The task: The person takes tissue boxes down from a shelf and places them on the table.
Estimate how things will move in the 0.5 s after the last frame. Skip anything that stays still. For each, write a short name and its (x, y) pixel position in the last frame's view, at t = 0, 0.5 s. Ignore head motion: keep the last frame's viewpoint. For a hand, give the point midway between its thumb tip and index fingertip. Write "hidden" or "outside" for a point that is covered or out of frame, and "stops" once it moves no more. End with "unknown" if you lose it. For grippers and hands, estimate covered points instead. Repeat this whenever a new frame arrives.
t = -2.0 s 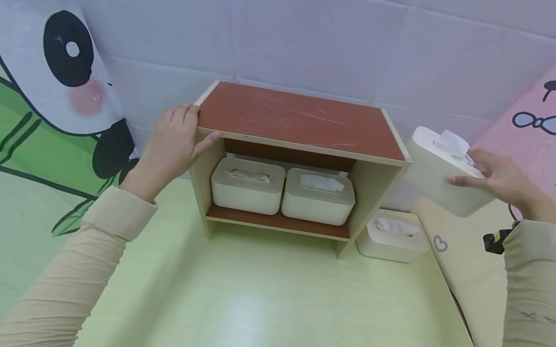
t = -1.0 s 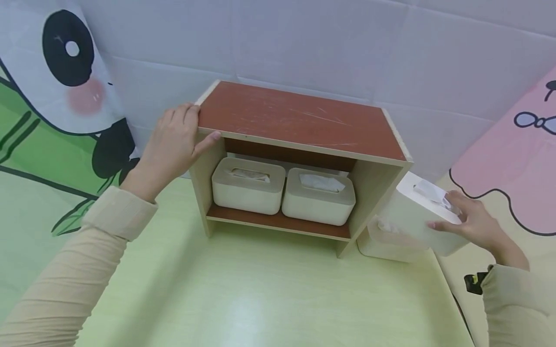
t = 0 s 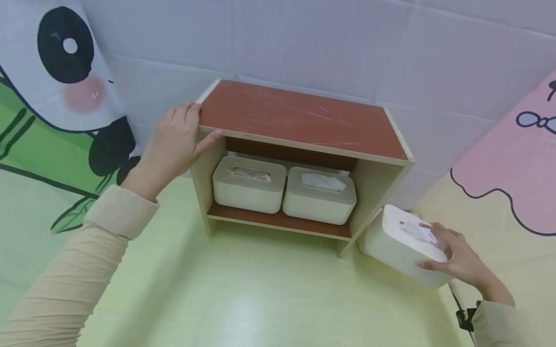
cream tissue box: (408, 247) (400, 258)
right hand: (412, 242) (399, 258)

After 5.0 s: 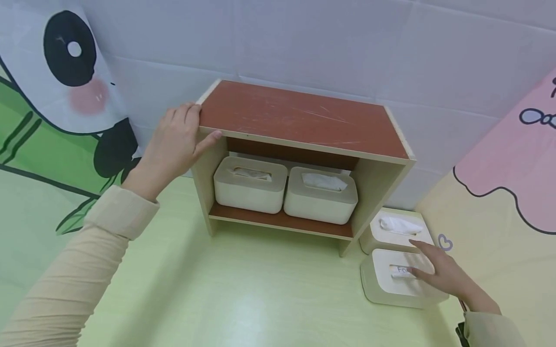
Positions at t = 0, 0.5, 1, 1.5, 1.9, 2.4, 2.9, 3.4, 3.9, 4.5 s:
right hand: (400, 254) (383, 245) (358, 240) (335, 231) (325, 219) (319, 198) (313, 186) stops

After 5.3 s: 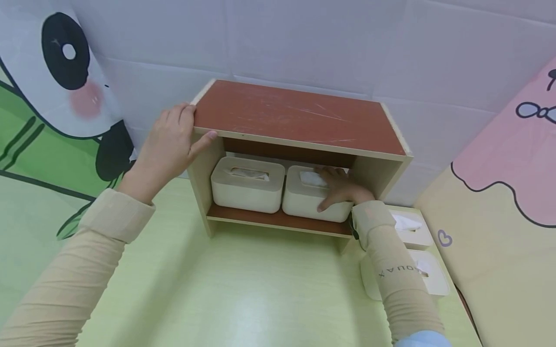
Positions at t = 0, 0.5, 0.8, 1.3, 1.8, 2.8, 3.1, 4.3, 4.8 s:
cream tissue box: (319, 193) (319, 192) (319, 192) (319, 193) (321, 196) (321, 204) (321, 208) (319, 238) (320, 254)
right hand: (308, 187) (308, 187) (307, 187) (307, 188) (310, 191) (310, 201) (311, 205) (310, 238) (310, 252)

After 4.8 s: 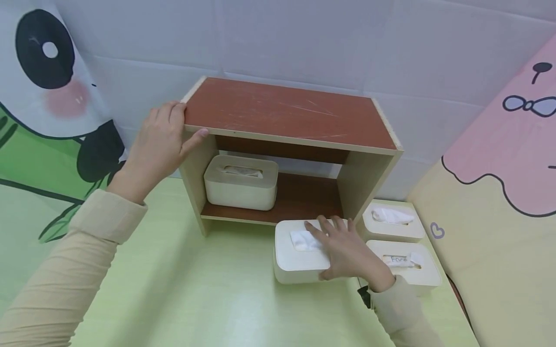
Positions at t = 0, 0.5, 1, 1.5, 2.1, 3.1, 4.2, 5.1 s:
cream tissue box: (314, 251) (312, 261) stops
right hand: (304, 249) (302, 260) (300, 265) (299, 264) (299, 262) (296, 262) (282, 219) (267, 185)

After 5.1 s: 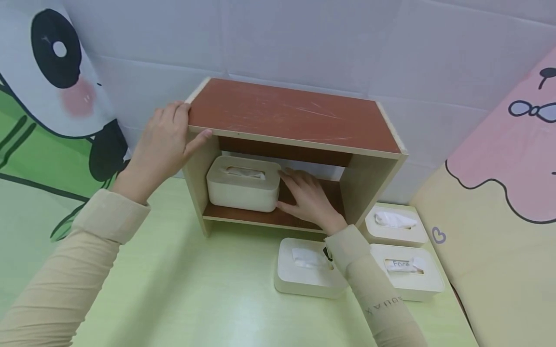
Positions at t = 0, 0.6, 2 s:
right hand: (270, 187) (256, 173) (241, 174)

